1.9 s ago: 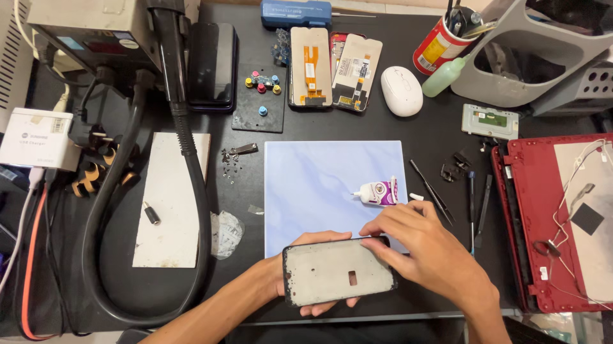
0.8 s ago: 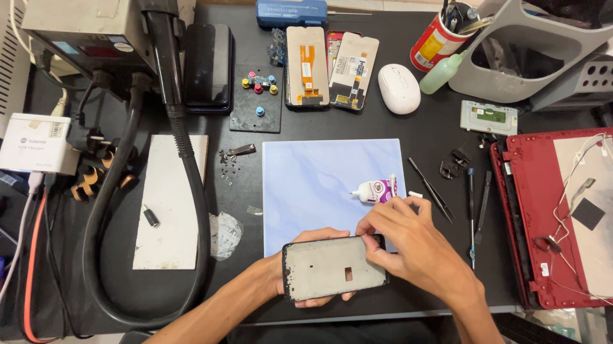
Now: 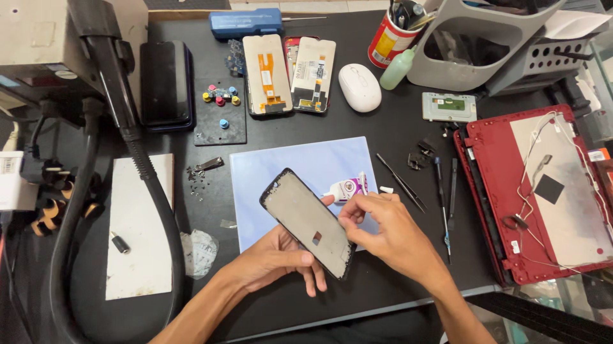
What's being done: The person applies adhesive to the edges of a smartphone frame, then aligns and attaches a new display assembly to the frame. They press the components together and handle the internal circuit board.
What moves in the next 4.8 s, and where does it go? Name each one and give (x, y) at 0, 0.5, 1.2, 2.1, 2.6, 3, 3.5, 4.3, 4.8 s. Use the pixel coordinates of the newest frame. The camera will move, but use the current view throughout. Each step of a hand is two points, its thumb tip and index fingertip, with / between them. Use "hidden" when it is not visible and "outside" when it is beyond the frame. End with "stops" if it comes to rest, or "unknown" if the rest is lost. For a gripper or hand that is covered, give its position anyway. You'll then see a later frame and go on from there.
smartphone frame with grey inner plate: (307, 224) (299, 225) (299, 229) (303, 230) (305, 229) (306, 229) (308, 228) (299, 225) (295, 231)
left hand: (314, 258)/(332, 200) (280, 250)/(329, 210) (282, 262)/(327, 213) (288, 262)/(330, 218) (289, 261)/(331, 217) (293, 263)/(331, 219) (304, 263)/(330, 217) (285, 253)/(327, 210) (267, 257)/(327, 214)
right hand: (343, 226)/(349, 223) (341, 240)/(338, 242) (337, 247)/(336, 243) (339, 247)/(335, 245) (339, 248)/(335, 246) (337, 245)/(338, 242) (337, 239)/(338, 235) (349, 237)/(339, 233) (349, 230)/(342, 235)

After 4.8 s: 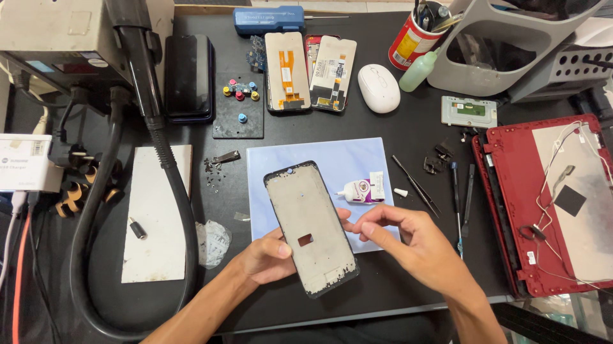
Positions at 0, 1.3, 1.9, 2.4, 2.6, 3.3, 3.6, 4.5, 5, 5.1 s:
smartphone frame with grey inner plate: (311, 228) (318, 241) (328, 257) (335, 258) (335, 257) (343, 251) (338, 252) (338, 262) (336, 242) (338, 245)
left hand: (285, 252)/(343, 213) (294, 272)/(342, 229) (307, 298)/(355, 248) (318, 293)/(354, 235) (321, 293)/(360, 233) (334, 282)/(354, 247) (321, 281)/(349, 249) (317, 290)/(364, 251) (336, 282)/(357, 221) (337, 284)/(361, 221)
right hand: (365, 230)/(358, 235) (361, 230)/(359, 235) (357, 240)/(356, 232) (364, 220)/(364, 220) (365, 223)/(360, 221) (357, 229)/(361, 221) (358, 226)/(362, 221) (368, 225)/(378, 222) (411, 191)/(403, 166) (393, 206)/(377, 181)

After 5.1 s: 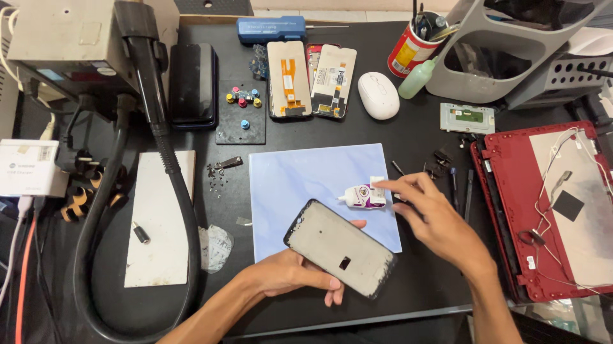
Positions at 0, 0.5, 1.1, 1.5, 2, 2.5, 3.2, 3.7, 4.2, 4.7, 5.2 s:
smartphone frame with grey inner plate: (339, 248) (345, 244) (347, 248) (322, 232) (318, 233) (322, 238) (324, 242) stops
white and purple glue tube: (364, 196) (370, 192) (406, 164) (389, 183) (323, 254) (309, 263) (302, 268) stops
left hand: (339, 286)/(362, 225) (271, 212)/(361, 214) (283, 196)/(355, 211) (294, 214)/(322, 193) (291, 217)/(328, 208) (300, 213)/(329, 220) (305, 215)/(337, 213) (304, 217)/(336, 212) (305, 217)/(338, 223) stops
right hand: (393, 210)/(378, 185) (375, 221)/(381, 194) (431, 176)/(425, 173) (398, 203)/(403, 188) (326, 264)/(322, 239) (324, 271)/(306, 246) (315, 270)/(302, 253) (314, 269)/(302, 253) (319, 269)/(303, 253) stops

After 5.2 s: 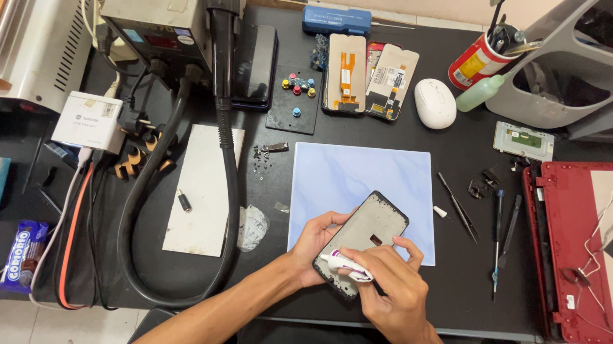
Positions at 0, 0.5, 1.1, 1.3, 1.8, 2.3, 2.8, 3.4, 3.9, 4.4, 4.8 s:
white and purple glue tube: (347, 265) (350, 263) (350, 263) (351, 263) (349, 265) (354, 260) (352, 261) (357, 258) (357, 258) (360, 255) (363, 253)
right hand: (357, 270)/(347, 251) (360, 266)/(351, 249) (359, 265)/(351, 249) (360, 266)/(351, 248) (358, 268)/(350, 251) (364, 263)/(356, 246) (362, 266)/(353, 247) (364, 261)/(358, 243) (366, 262)/(358, 245) (364, 259)/(361, 242) (366, 256)/(363, 240)

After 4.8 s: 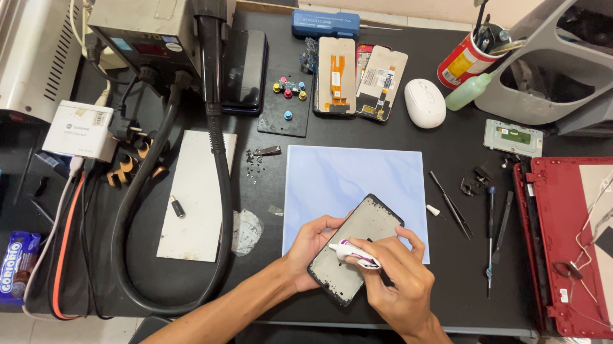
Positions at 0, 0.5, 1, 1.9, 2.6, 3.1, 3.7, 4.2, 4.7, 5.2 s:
white and purple glue tube: (355, 253) (358, 250) (358, 251) (354, 255) (351, 259) (348, 261) (350, 261) (404, 221) (398, 227) (396, 225)
left hand: (341, 220)/(373, 230) (340, 221)/(372, 230) (340, 221)/(372, 231) (339, 220)/(372, 228) (340, 221)/(373, 231) (341, 220)/(373, 229) (342, 220)/(372, 229) (344, 224)/(385, 236) (353, 217)/(390, 236) (354, 219)/(390, 239)
right hand: (359, 257)/(355, 240) (363, 253)/(358, 237) (360, 253)/(359, 238) (358, 257)/(355, 241) (352, 264)/(351, 246) (351, 265)/(347, 248) (352, 265)/(349, 247) (405, 230)/(410, 206) (391, 230)/(395, 214) (390, 228)/(395, 214)

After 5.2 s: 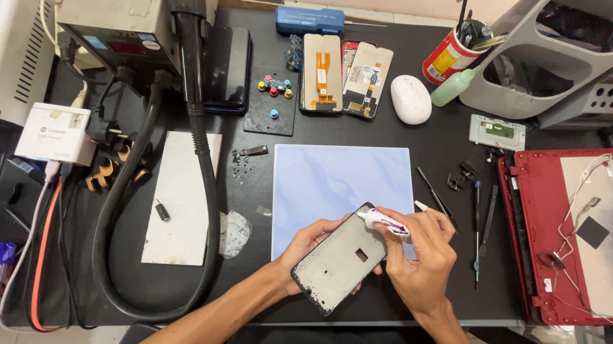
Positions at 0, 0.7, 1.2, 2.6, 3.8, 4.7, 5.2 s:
white and purple glue tube: (383, 223) (384, 223) (382, 224) (379, 227) (378, 230) (374, 232) (373, 234)
left hand: (342, 217)/(378, 236) (342, 217)/(377, 237) (342, 217)/(377, 236) (340, 219)/(373, 235) (338, 220)/(371, 233) (337, 220)/(370, 234) (337, 222)/(369, 218)
right hand: (377, 225)/(382, 211) (377, 224)/(382, 211) (378, 227)/(380, 215) (374, 230)/(376, 219) (370, 232)/(376, 219) (368, 233)/(372, 221) (365, 234)/(372, 221)

